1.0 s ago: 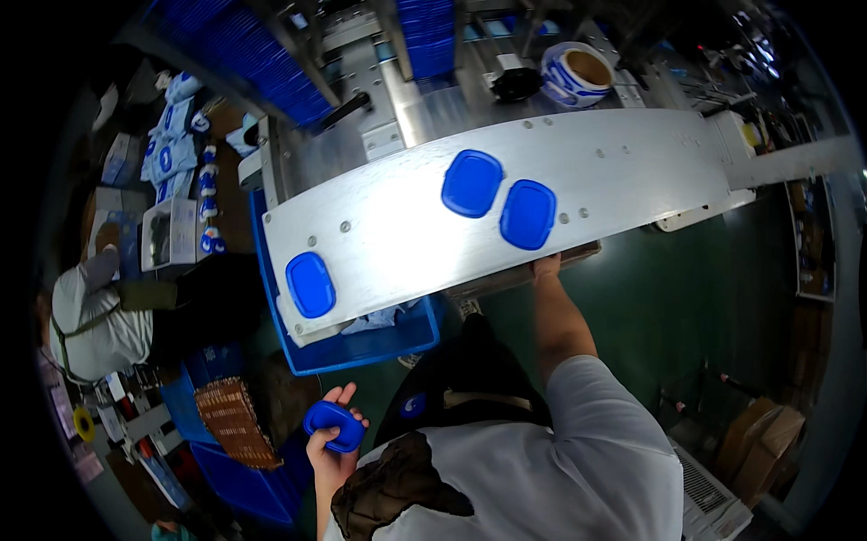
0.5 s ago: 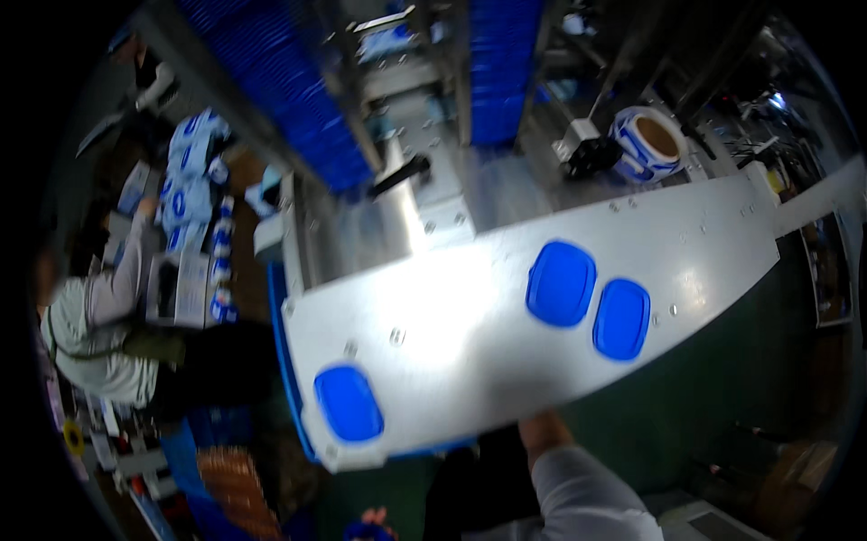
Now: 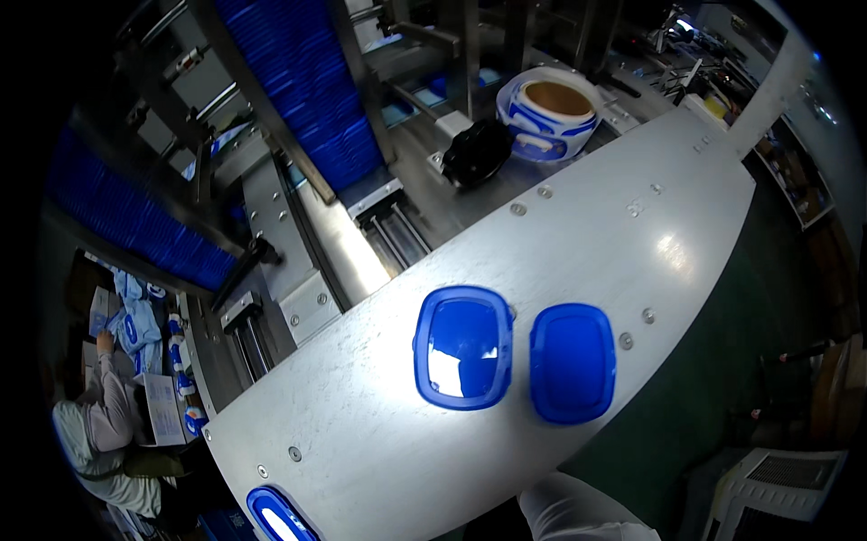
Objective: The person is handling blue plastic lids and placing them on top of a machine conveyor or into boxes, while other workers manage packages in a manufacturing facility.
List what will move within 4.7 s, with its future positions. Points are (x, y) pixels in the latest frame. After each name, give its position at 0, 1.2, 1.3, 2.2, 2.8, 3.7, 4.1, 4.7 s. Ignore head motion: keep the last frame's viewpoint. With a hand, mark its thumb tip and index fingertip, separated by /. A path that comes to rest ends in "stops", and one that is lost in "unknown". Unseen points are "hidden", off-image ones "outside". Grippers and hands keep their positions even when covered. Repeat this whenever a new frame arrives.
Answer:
small grayish crumpled wad: hidden (668, 349) (677, 327) outside outside outside outside outside
left hand: outside outside/(321, 534) outside/(306, 537) outside outside outside outside outside
right hand: (475, 418)/(483, 404) (658, 343)/(664, 341) (675, 323)/(680, 319) outside outside outside outside outside

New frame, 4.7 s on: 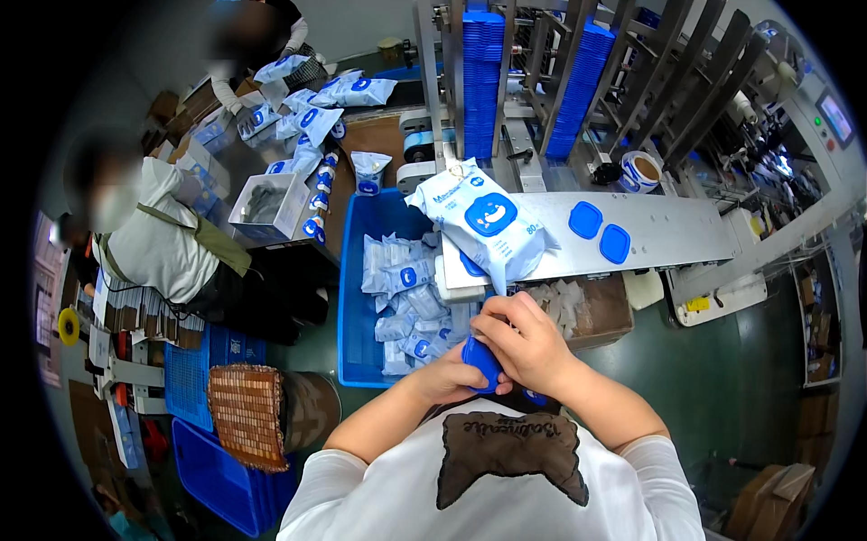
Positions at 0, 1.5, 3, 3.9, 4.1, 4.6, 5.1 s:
blue plastic lid: (481, 364) (459, 319) (444, 306) (447, 301) (431, 297) (429, 299) (440, 299)
small grayish crumpled wad: (480, 335) (456, 325) (471, 310) (481, 321) (517, 289) (519, 284) (475, 316)
left hand: (478, 387)/(505, 334) (440, 293)/(477, 284) (420, 280)/(464, 271) (427, 282)/(465, 271) (412, 281)/(451, 270) (409, 286)/(446, 272) (424, 286)/(456, 275)
right hand: (494, 331)/(488, 318) (464, 338)/(458, 320) (478, 321)/(474, 308) (490, 328)/(486, 313) (517, 309)/(518, 290) (507, 306)/(508, 292) (486, 323)/(484, 310)

